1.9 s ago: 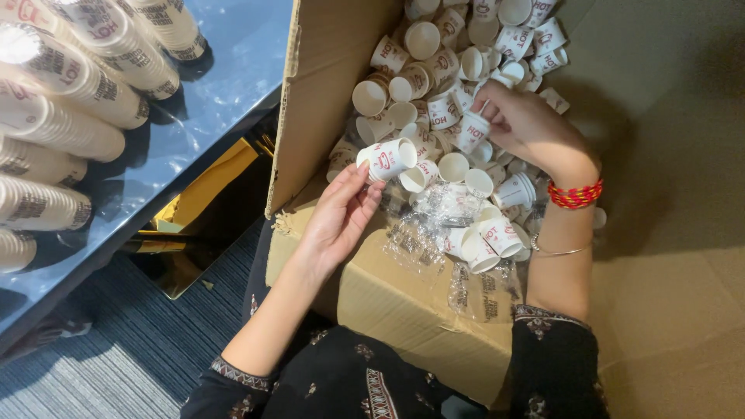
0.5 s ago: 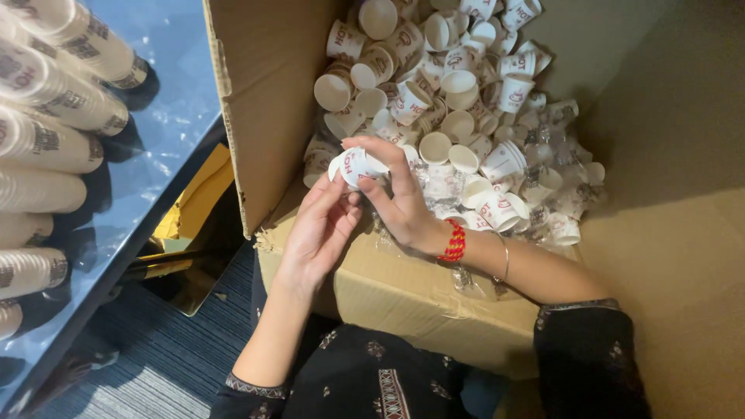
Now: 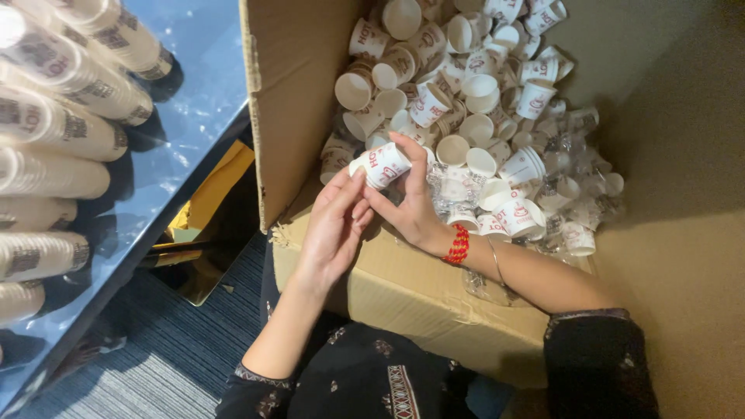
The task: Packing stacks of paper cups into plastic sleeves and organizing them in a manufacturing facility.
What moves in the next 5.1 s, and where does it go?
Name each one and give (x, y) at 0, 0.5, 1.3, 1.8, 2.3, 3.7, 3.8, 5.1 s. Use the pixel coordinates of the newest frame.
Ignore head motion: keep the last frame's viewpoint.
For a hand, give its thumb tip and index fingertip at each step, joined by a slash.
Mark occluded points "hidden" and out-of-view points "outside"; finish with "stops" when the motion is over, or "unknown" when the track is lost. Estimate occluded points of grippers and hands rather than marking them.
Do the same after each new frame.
stack of nested white paper cups: (380, 165) (383, 174) (386, 171) (371, 188) (365, 192) (372, 213) (375, 206) (376, 204)
white paper cup with red print: hidden hidden (372, 128) (366, 165) (365, 186) hidden hidden hidden
white paper cup with red print: hidden hidden hidden hidden hidden (396, 183) (380, 199) hidden
left hand: (357, 177)/(372, 166) (378, 211)/(356, 166) (358, 133)/(357, 103) (375, 180)/(355, 159) (374, 203)/(369, 162) (389, 238)/(379, 164) (390, 242)/(380, 162) (389, 226)/(371, 206)
right hand: (366, 194)/(394, 137) (367, 199)/(391, 140) (370, 200)/(389, 143) (369, 215)/(379, 147) (365, 215)/(365, 179) (416, 142)/(380, 175) (399, 161)/(374, 189) (387, 168)/(389, 152)

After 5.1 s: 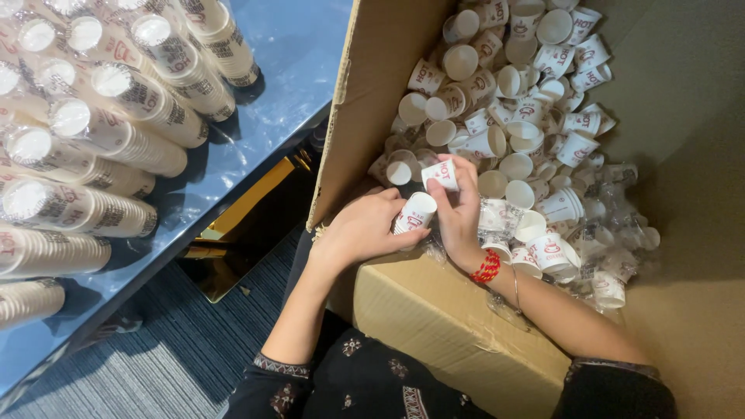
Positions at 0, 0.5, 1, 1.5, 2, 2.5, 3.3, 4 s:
white paper cup with red print: (440, 177) (443, 187) (448, 179) (457, 184) (452, 181) hidden hidden hidden
left hand: (424, 237)/(407, 218) (425, 237)/(411, 214) (427, 228)/(408, 197) (427, 228)/(409, 208) (427, 228)/(409, 207) (425, 225)/(410, 198) (424, 224)/(406, 203) (424, 229)/(406, 188)
right hand: (427, 185)/(432, 172) (446, 179)/(460, 167) (455, 183)/(454, 157) (436, 190)/(462, 172) (459, 188)/(465, 165) (450, 185)/(443, 175) (485, 174)/(472, 130) (421, 195)/(426, 167)

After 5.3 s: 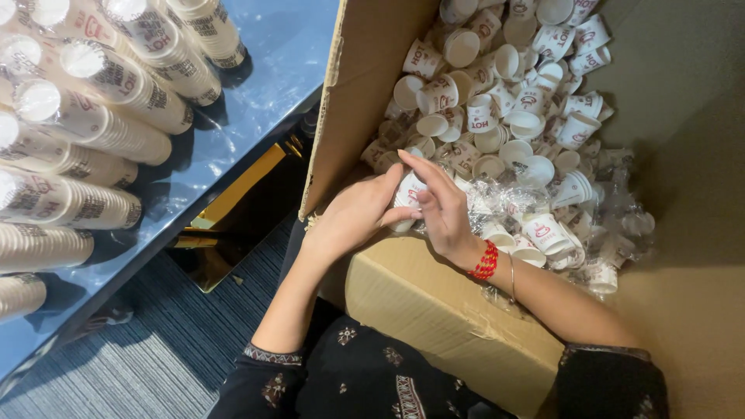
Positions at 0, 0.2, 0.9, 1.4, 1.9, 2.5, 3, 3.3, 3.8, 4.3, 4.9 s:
stack of nested white paper cups: (409, 196) (413, 194) (412, 198) (411, 196) (415, 193) (414, 198) (413, 198) (419, 193) (429, 189) stops
white paper cup with red print: hidden hidden (429, 148) (416, 185) (420, 184) hidden hidden hidden hidden hidden hidden
white paper cup with red print: hidden hidden hidden hidden hidden (433, 153) (426, 178) (423, 182) (430, 186) stops
left hand: (419, 214)/(403, 178) (422, 211)/(411, 185) (420, 211)/(409, 185) (421, 211)/(410, 182) (421, 210)/(409, 186) (421, 212)/(405, 189) (422, 216)/(405, 184) (432, 222)/(416, 151) (438, 211)/(431, 164) (438, 210)/(432, 161) (437, 212)/(433, 155)
right hand: (419, 189)/(406, 161) (443, 170)/(426, 140) (431, 159)/(442, 121) (433, 172)/(426, 163) (461, 171)/(451, 122) (430, 163)/(433, 136) (416, 180)/(433, 165) (442, 169)/(429, 177) (448, 163)/(450, 159) (490, 238)/(497, 221) (473, 133)/(477, 116)

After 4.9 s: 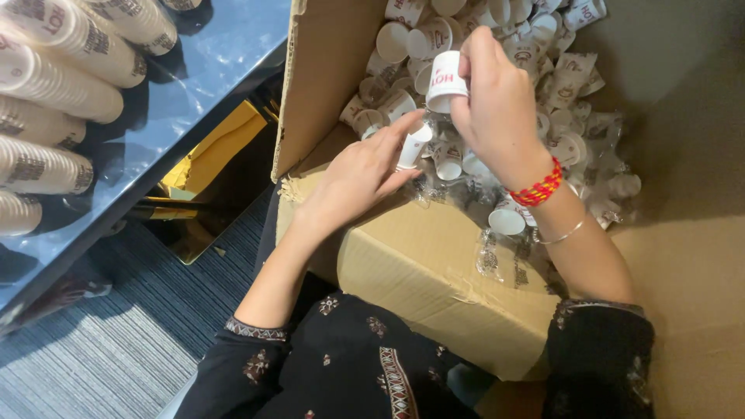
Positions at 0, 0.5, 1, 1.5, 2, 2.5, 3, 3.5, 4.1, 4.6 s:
white paper cup with red print: (447, 81) (418, 107) (416, 137) (437, 107) (422, 135) (423, 136) hidden hidden hidden hidden
white paper cup with red print: hidden (485, 46) (485, 46) (485, 46) (486, 56) (479, 78) (416, 138) (420, 133) hidden hidden
white paper cup with red print: hidden hidden hidden hidden hidden hidden (469, 85) (471, 77) (473, 69) (444, 113)
left hand: (419, 173)/(414, 110) (415, 172)/(387, 109) (422, 172)/(402, 140) (416, 166)/(392, 142) (418, 170)/(402, 140) (418, 170)/(402, 139) (423, 174)/(402, 113) (420, 168)/(403, 133) stops
right hand: (456, 86)/(459, 66) (427, 119)/(411, 84) (419, 145)/(412, 113) (446, 121)/(435, 83) (465, 68)/(473, 51) (464, 73)/(477, 47) (423, 146)/(409, 98) (457, 100)/(460, 64) (465, 86)/(487, 47) (453, 104)/(469, 84)

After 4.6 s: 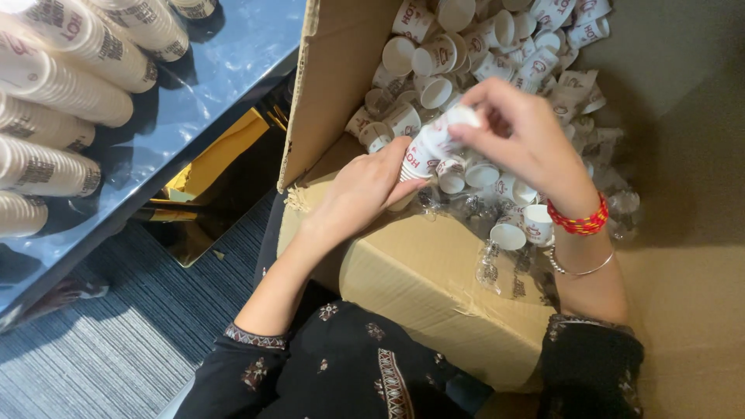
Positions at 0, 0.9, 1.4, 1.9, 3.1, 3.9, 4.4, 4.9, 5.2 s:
stack of nested white paper cups: (421, 158) (422, 154) (426, 157) (424, 154) (467, 239) (480, 268) (196, 179) (101, 104) (95, 100)
white paper cup with red print: (449, 129) (428, 143) hidden hidden hidden hidden hidden hidden hidden
white paper cup with red print: hidden (456, 111) (430, 150) (430, 142) hidden hidden hidden hidden hidden
white paper cup with red print: hidden hidden hidden hidden (510, 211) (511, 273) hidden hidden hidden
left hand: (426, 185)/(410, 144) (424, 180)/(411, 139) (434, 175)/(430, 115) (415, 199)/(428, 116) (475, 268)/(470, 189) (423, 279)/(456, 233) (229, 196)/(176, 145) (148, 129)/(71, 106) (155, 141)/(66, 113)
right hand: (458, 120)/(474, 101) (469, 97)/(461, 82) (432, 143)/(442, 129) (558, 117)/(567, 99) (497, 236)/(533, 200) (452, 283)/(544, 266) (179, 204)/(166, 158) (81, 155)/(26, 57) (231, 230)/(222, 191)

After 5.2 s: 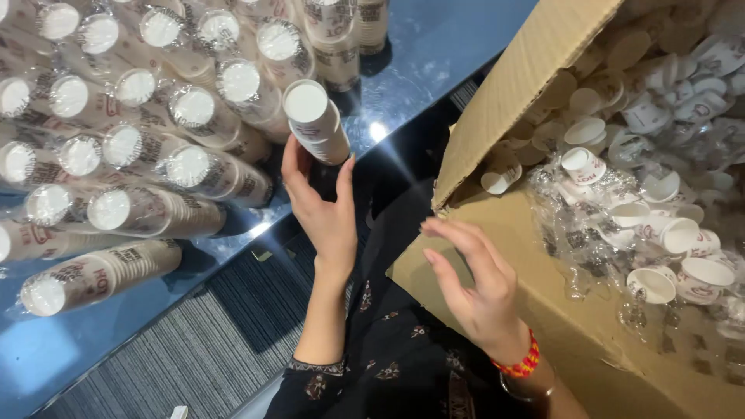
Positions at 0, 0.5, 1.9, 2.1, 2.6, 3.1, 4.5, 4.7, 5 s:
stack of nested white paper cups: (317, 122) (319, 124) (600, 312) (609, 314) (604, 318) (601, 319) (595, 307) (590, 304) (591, 302)
left hand: (352, 160)/(295, 133) (354, 124)/(285, 105) (588, 282)/(611, 277) (595, 284)/(620, 284) (587, 284)/(615, 281) (580, 285)/(607, 276) (580, 267)/(614, 280) (577, 263)/(611, 272) (578, 261)/(615, 272)
right hand: (429, 253)/(438, 219) (490, 274)/(489, 263) (664, 313)/(667, 247) (661, 320)/(673, 261) (652, 331)/(671, 264) (655, 334)/(670, 264) (620, 331)/(661, 243) (618, 330)/(658, 242) (615, 327)/(658, 244)

